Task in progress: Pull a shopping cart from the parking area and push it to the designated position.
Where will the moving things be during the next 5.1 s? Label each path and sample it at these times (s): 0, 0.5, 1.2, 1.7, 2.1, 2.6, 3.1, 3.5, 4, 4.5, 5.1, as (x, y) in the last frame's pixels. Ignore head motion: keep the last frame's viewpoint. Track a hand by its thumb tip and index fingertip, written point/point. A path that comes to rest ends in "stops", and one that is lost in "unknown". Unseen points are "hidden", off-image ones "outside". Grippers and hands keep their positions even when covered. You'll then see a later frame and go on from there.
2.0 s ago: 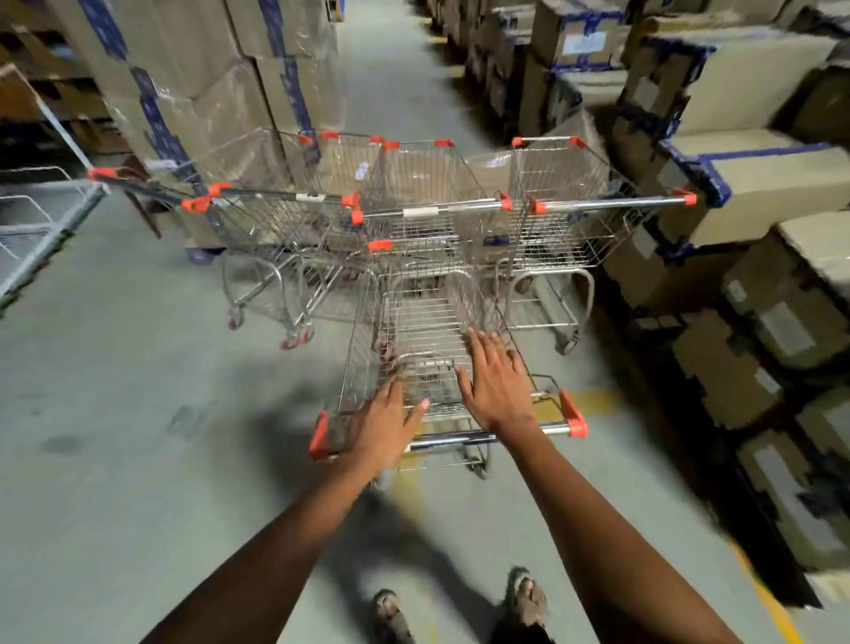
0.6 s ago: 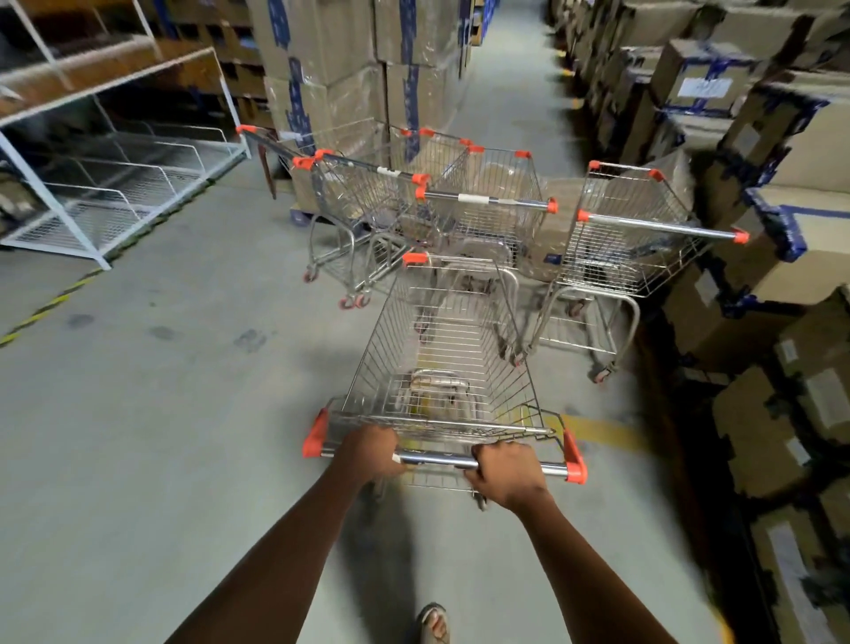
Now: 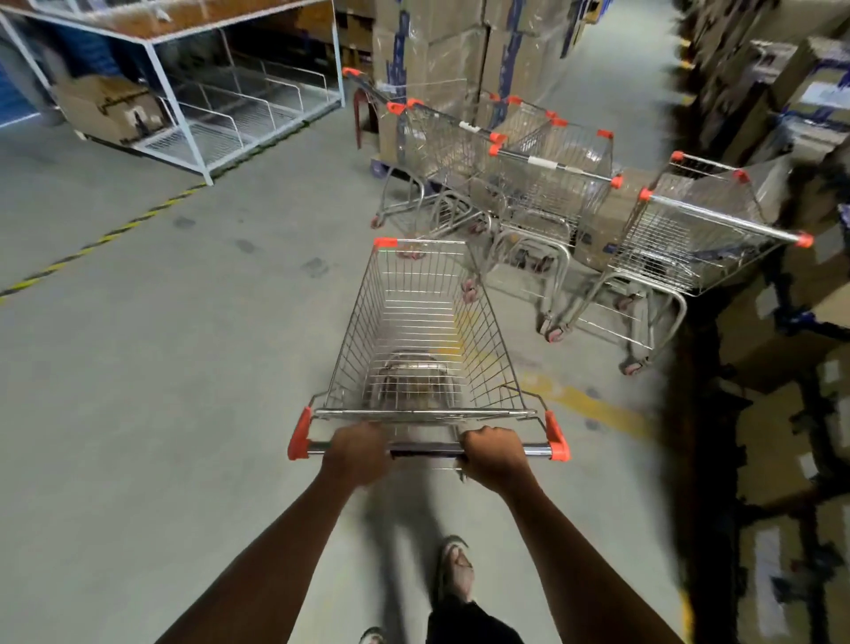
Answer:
wire shopping cart with one orange front corner: (420, 352) (363, 395) (264, 448) (111, 448) outside outside outside outside outside outside outside
left hand: (386, 450)/(377, 445) (382, 513)/(357, 516) (340, 577)/(318, 593) (196, 553)/(182, 571) (69, 540)/(57, 560) outside outside outside outside outside outside
right hand: (461, 450)/(474, 450) (454, 507)/(472, 482) (386, 487)/(388, 477) (265, 468)/(271, 461) (147, 448)/(155, 444) outside outside outside outside outside outside

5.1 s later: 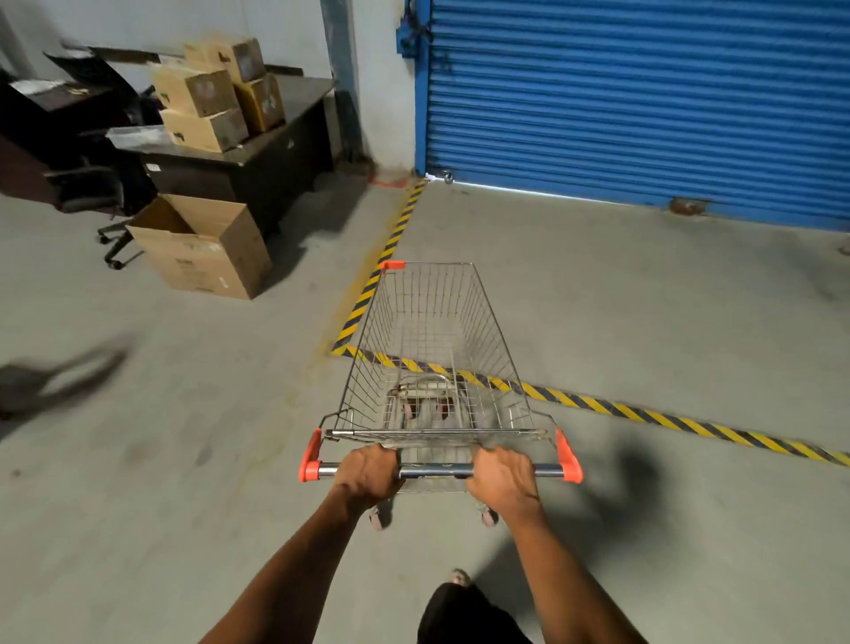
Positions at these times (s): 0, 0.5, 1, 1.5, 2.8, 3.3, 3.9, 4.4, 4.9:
wire shopping cart with one orange front corner: (433, 369) (417, 296) (412, 255) (418, 231) (428, 214) stops
left hand: (399, 473)/(387, 476) (374, 336)/(366, 338) (367, 270)/(357, 271) (373, 235)/(367, 235) (389, 210)/(380, 211) (387, 214)/(379, 214) (388, 212)/(379, 213) (389, 209)/(382, 209) (395, 208)/(387, 207)
right hand: (482, 475)/(485, 474) (433, 344)/(438, 348) (413, 277)/(418, 280) (415, 240)/(421, 243) (426, 215)/(430, 219) stops

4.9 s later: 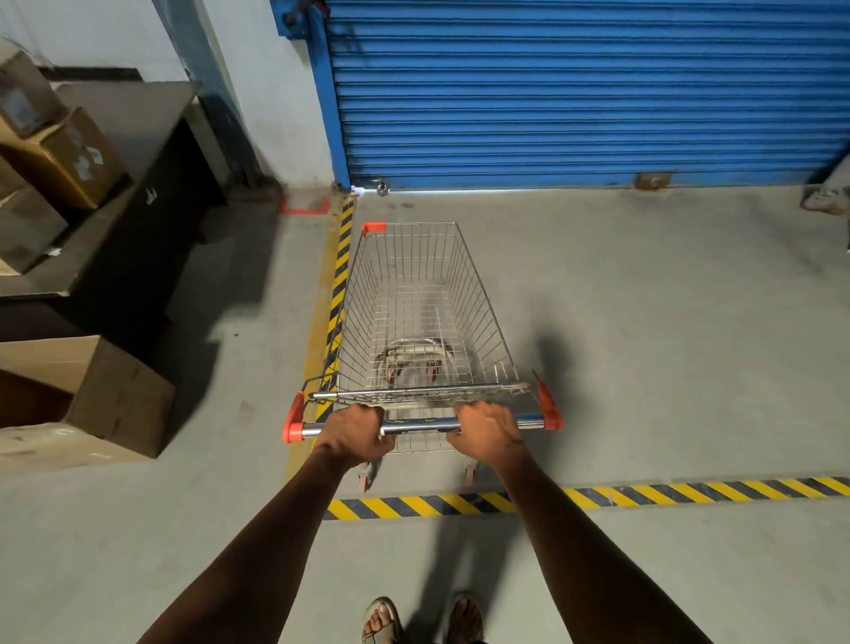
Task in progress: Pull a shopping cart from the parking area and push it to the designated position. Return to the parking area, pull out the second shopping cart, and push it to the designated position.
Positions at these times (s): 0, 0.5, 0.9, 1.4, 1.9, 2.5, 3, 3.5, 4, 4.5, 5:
wire shopping cart with one orange front corner: (416, 332) (398, 342) stops
left hand: (397, 435)/(377, 425) (501, 395)/(493, 404) (835, 641)/(790, 631) outside unknown
right hand: (447, 428)/(462, 418) (528, 411)/(536, 420) outside outside unknown

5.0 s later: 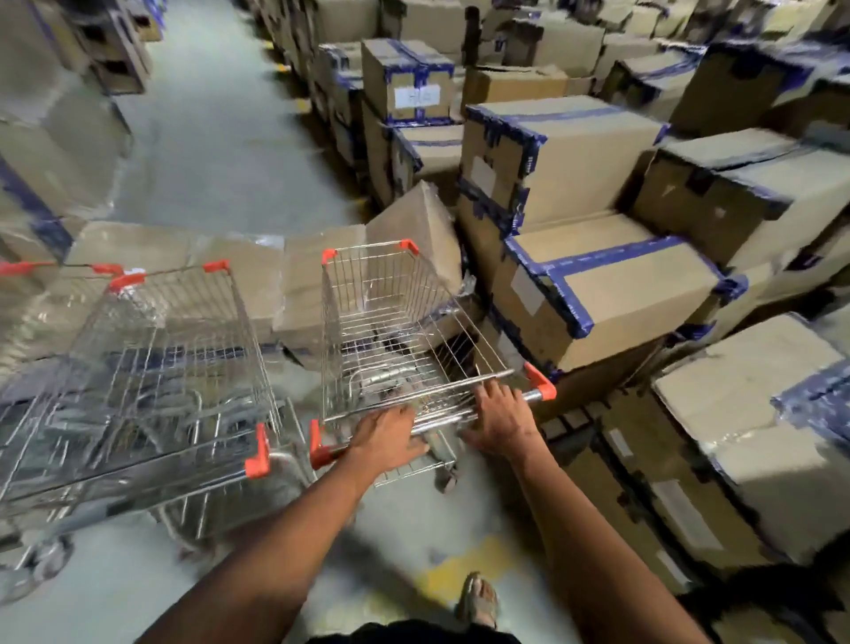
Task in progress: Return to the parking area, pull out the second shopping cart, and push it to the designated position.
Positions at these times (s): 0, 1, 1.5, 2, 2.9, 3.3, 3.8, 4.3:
wire shopping cart with two orange front corners: (398, 348) (416, 389) (454, 456) (448, 551) outside outside hidden hidden
left hand: (429, 441)/(411, 415) (469, 521)/(448, 521) outside outside unknown
right hand: (457, 428)/(479, 394) (523, 514)/(549, 492) outside/(654, 631) outside unknown

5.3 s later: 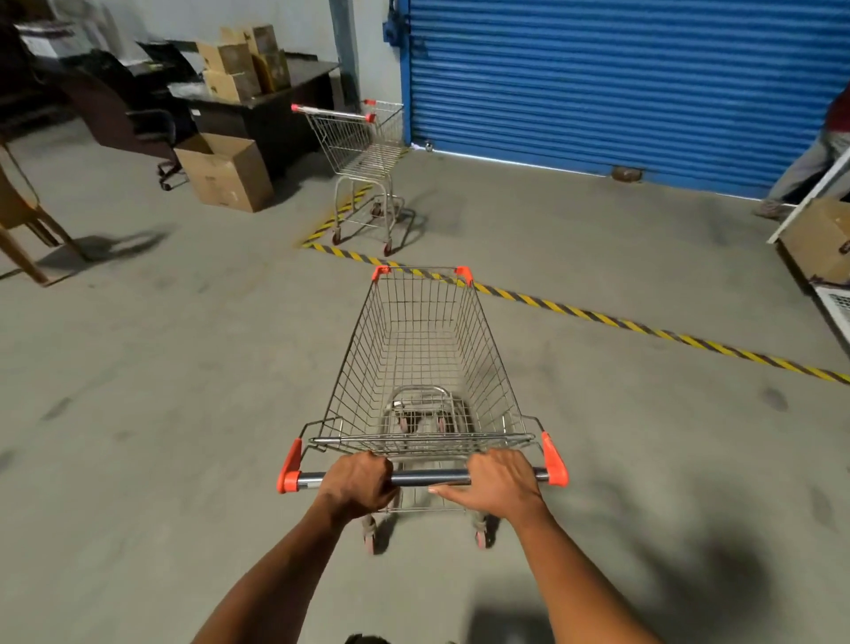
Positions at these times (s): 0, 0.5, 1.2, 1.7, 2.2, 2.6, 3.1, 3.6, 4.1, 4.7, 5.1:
wire shopping cart with two orange front corners: (422, 376) (397, 246) (393, 159) (400, 124) (405, 103) (414, 94) (427, 86) (428, 85) (428, 85) (421, 77) (420, 85)
left hand: (399, 482)/(380, 485) (383, 327)/(369, 331) (379, 220)/(369, 224) (386, 176)/(377, 179) (391, 149)/(385, 151) (402, 137)/(397, 139) (414, 126)/(409, 128) (413, 124)/(409, 127) (413, 123)/(410, 126) (419, 103)/(419, 107) (446, 101)/(449, 99)
right hand: (427, 490)/(483, 486) (402, 322)/(440, 328) (391, 210)/(419, 223) (396, 169)/(418, 176) (399, 140)/(419, 151) (410, 128)/(429, 140) (423, 120)/(440, 127) (423, 118)/(438, 128) (423, 118)/(439, 128) (432, 110)/(437, 116) (458, 100)/(462, 103)

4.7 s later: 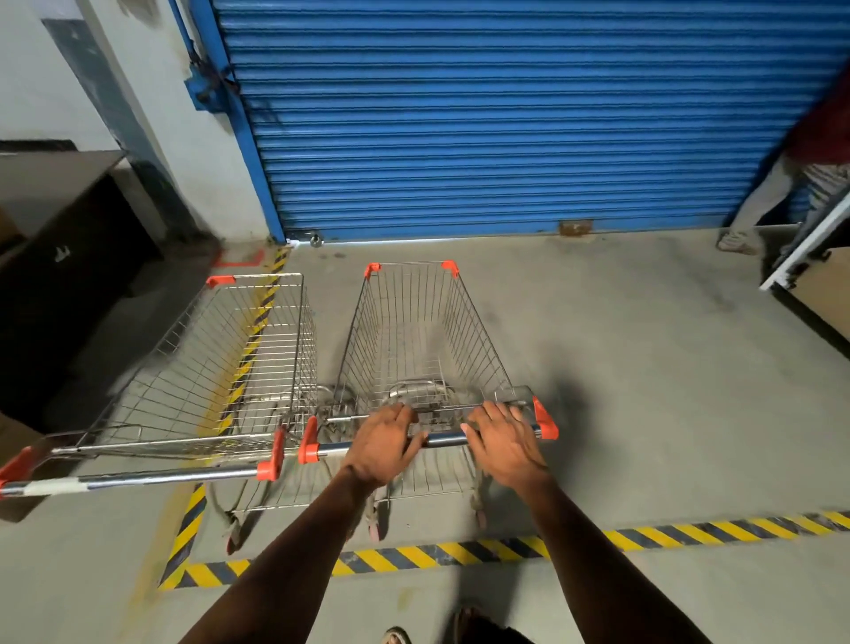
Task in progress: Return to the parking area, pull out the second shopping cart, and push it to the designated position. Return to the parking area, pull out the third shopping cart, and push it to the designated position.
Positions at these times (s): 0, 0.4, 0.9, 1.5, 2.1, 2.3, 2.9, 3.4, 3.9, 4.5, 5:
wire shopping cart with two orange front corners: (418, 361) (427, 394) hidden hidden hidden hidden hidden hidden hidden hidden hidden
left hand: (428, 427)/(417, 415) (544, 450)/(542, 432) outside unknown
right hand: (465, 423)/(472, 419) (590, 450)/(595, 444) outside unknown

